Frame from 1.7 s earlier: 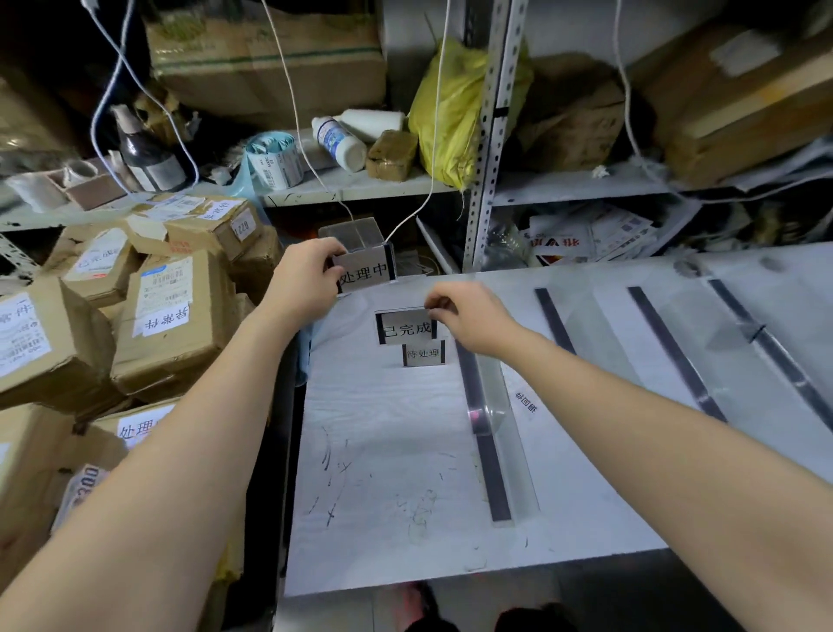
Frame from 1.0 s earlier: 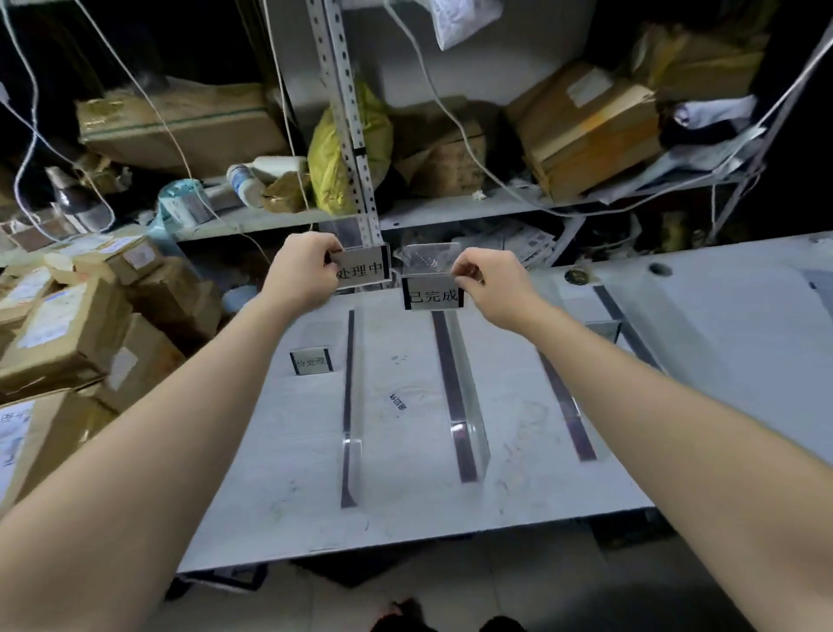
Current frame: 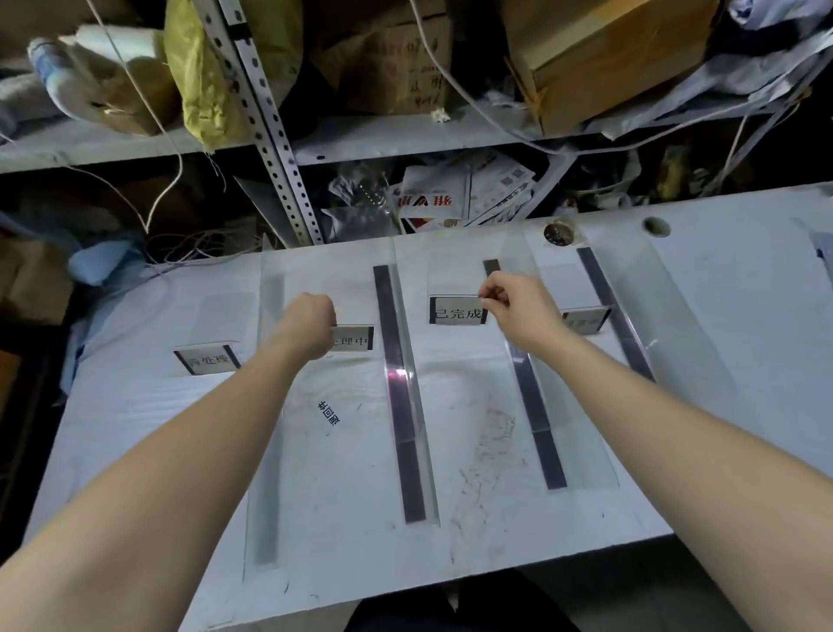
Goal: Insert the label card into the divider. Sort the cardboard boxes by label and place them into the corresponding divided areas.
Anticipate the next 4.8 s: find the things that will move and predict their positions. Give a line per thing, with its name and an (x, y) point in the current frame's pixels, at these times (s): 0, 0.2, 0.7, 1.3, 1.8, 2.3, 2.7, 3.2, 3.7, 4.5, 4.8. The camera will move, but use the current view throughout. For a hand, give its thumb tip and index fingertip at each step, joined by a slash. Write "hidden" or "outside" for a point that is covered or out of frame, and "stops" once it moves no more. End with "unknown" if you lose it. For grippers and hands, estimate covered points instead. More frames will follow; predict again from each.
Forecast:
clear label holder with 处理中 card: (349, 339) (345, 326) (342, 322) stops
wide cardboard box with red-marked 异常件 label: outside outside outside outside outside outside outside outside outside outside (281, 631)
left hand: (320, 330)/(329, 333) (309, 330)/(321, 335) (307, 320)/(314, 326) (314, 323)/(304, 294) (173, 409)/(129, 362) outside unknown
right hand: (486, 301)/(481, 301) (478, 296)/(475, 297) (477, 307)/(472, 308) (443, 309)/(445, 284) (340, 357)/(321, 308) outside outside outside outside outside outside

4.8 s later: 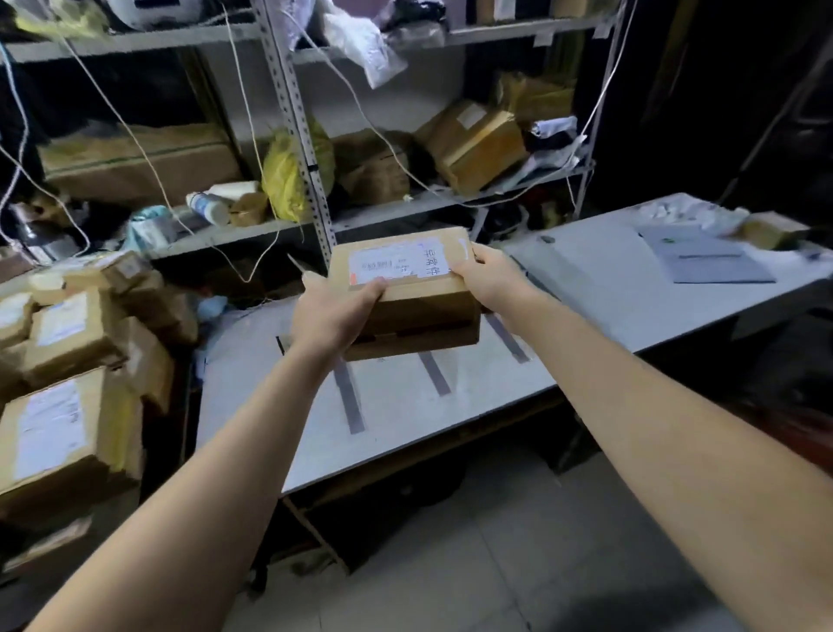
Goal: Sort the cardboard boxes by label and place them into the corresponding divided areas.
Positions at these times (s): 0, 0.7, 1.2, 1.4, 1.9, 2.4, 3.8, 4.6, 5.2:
wide cardboard box with red-marked 异常件 label: (405, 289) (560, 245) (549, 262) (538, 270) (533, 287) (531, 301) hidden hidden (545, 294)
left hand: (380, 273)/(334, 284) (547, 229)/(520, 236) (550, 249)/(528, 255) (541, 255)/(519, 262) (535, 277)/(518, 280) (528, 297)/(519, 292) (246, 348)/(204, 340) (0, 444)/outside (38, 439)/(12, 439)
right hand: (455, 257)/(446, 257) (604, 221)/(596, 219) (589, 231)/(579, 230) (576, 239)/(566, 238) (567, 263)/(560, 260) (564, 280)/(560, 269) (309, 299)/(290, 277) (82, 400)/(99, 385) (64, 419)/(85, 404)

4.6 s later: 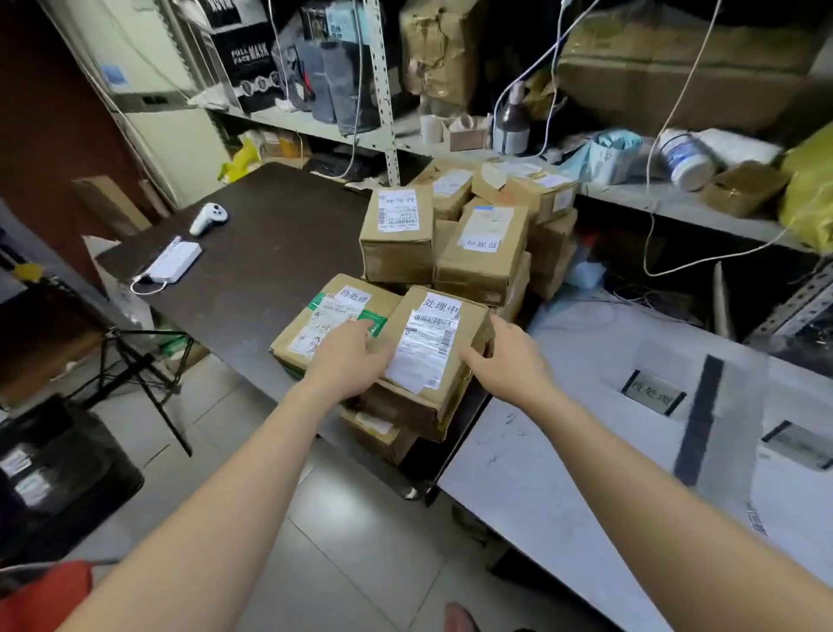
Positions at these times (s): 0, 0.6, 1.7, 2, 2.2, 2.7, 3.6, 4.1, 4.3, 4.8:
cardboard box with 处理中 label at top: (427, 352) (419, 363) outside outside outside outside (824, 527) stops
cardboard box with green tape: (332, 326) (332, 326) (332, 326) (332, 326) (332, 326) (332, 326) (332, 326) (332, 326) (335, 333) (338, 342)
left hand: (394, 339)/(370, 327) (415, 360)/(400, 335) outside outside/(830, 492) (827, 523)/(797, 491) (829, 514)/(814, 493) (455, 347)/(439, 310) (284, 323)/(282, 302) (297, 326)/(287, 309) (314, 340)/(309, 332)
right hand: (459, 343)/(475, 328) (441, 360)/(459, 350) outside outside outside outside (521, 357)/(540, 316) (353, 340)/(386, 313) (349, 338)/(373, 323) (338, 346)/(371, 334)

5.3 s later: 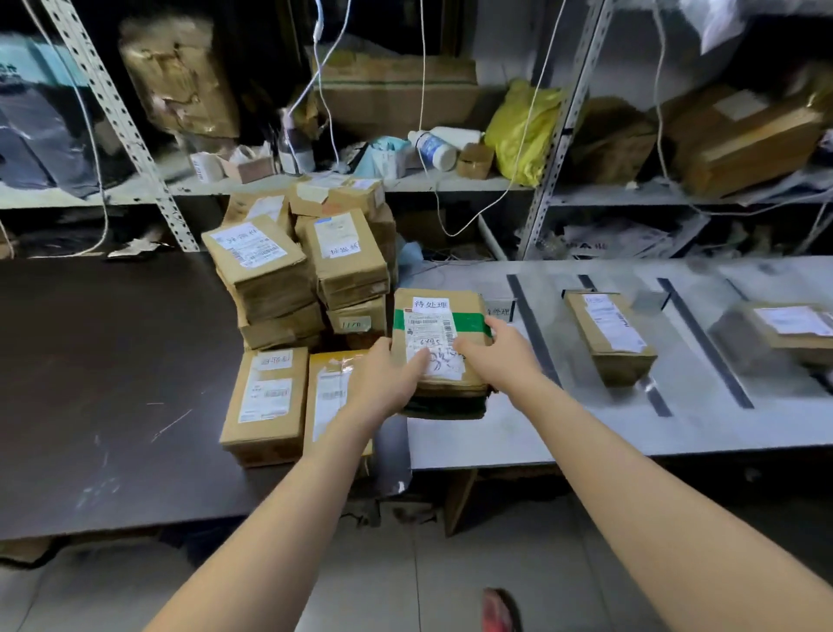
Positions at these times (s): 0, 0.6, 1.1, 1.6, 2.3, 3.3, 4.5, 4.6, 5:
cardboard box with green tape: (440, 347) (506, 343) (504, 357) stops
yellow-taped cardboard box with 处理中 label: (335, 397) (335, 397) (335, 397) (340, 412) (363, 390) (630, 320) (602, 309) stops
left hand: (429, 347)/(405, 344) (503, 352)/(482, 345) (465, 352)/(438, 342) (315, 401)/(307, 412) (351, 431)/(345, 426) (693, 339)/(663, 326) (556, 293)/(528, 272) (526, 302)/(498, 279) (359, 381)/(331, 357)
right hand: (454, 339)/(468, 319) (519, 344)/(523, 329) (488, 337)/(492, 315) (367, 380)/(373, 354) (369, 422)/(374, 399) (703, 335)/(689, 319) (603, 286)/(592, 264) (578, 287)/(567, 266) (441, 333)/(429, 310)

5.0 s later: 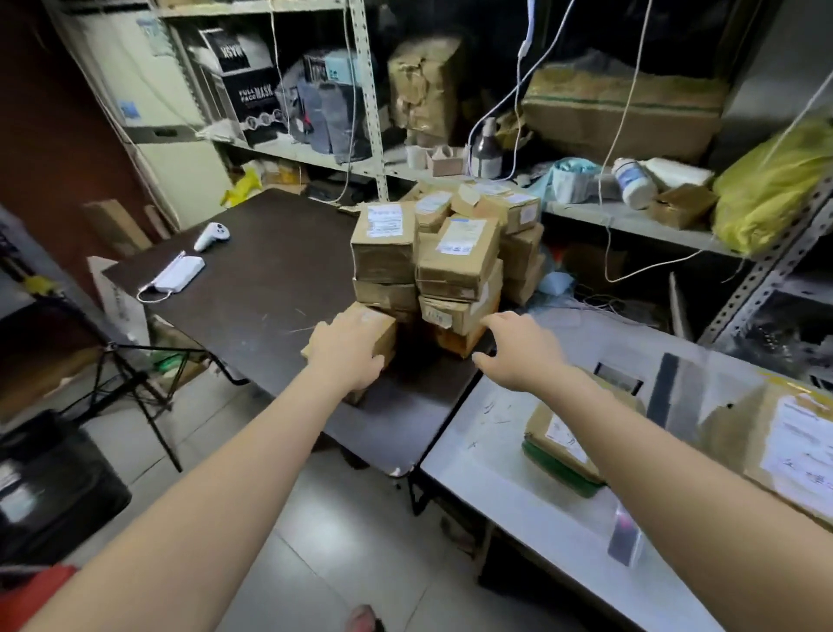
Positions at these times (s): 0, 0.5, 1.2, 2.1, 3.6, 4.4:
small cardboard box with 待处理 label: (364, 332) (354, 343) (365, 365) (597, 388) (601, 395) (601, 395)
cardboard box with 异常件 label at top: (384, 238) (384, 238) (384, 238) (384, 238) (380, 224) (439, 173)
left hand: (382, 354)/(376, 326) (330, 348)/(324, 347) (349, 369)/(342, 349) (595, 408)/(573, 372) (368, 221)/(354, 222) (437, 175)/(441, 176)
right hand: (473, 352)/(482, 328) (351, 348)/(386, 339) (356, 374)/(381, 360) (605, 401)/(621, 390) (390, 221)/(413, 209) (451, 183)/(470, 182)

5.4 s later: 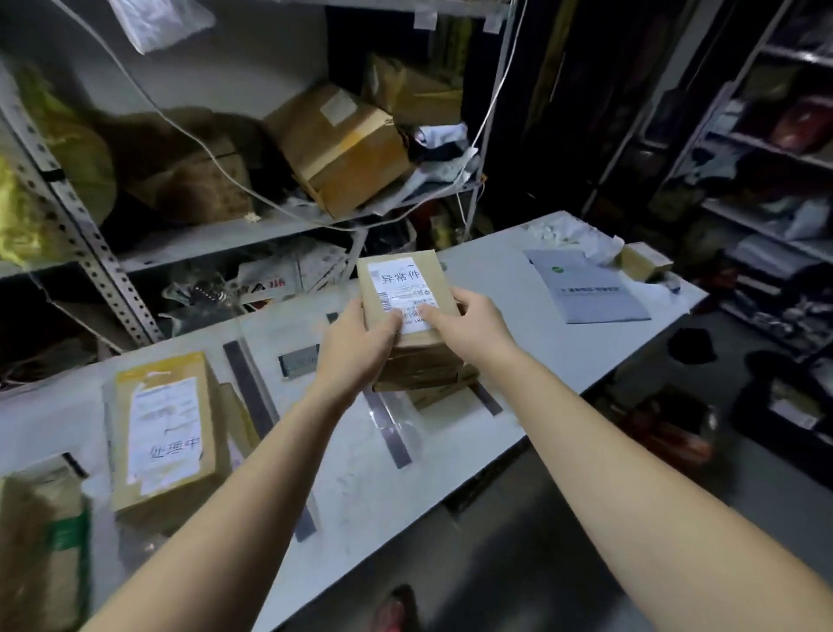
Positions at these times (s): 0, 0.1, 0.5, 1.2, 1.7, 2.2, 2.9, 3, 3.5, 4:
cardboard box with 异常件 label at top: (409, 310) (427, 304) (441, 312) (439, 321) stops
cardboard box with blue-marked 异常件 label: outside outside outside outside outside outside outside outside outside (392, 480)
left hand: (401, 307)/(388, 302) (423, 301)/(408, 296) (447, 319)/(428, 309) (263, 377)/(219, 346) outside outside outside outside outside (408, 557)/(359, 479)
right hand: (421, 305)/(428, 295) (441, 300)/(444, 292) (455, 316)/(455, 305) (321, 337)/(305, 308) outside outside outside outside outside (431, 522)/(429, 474)

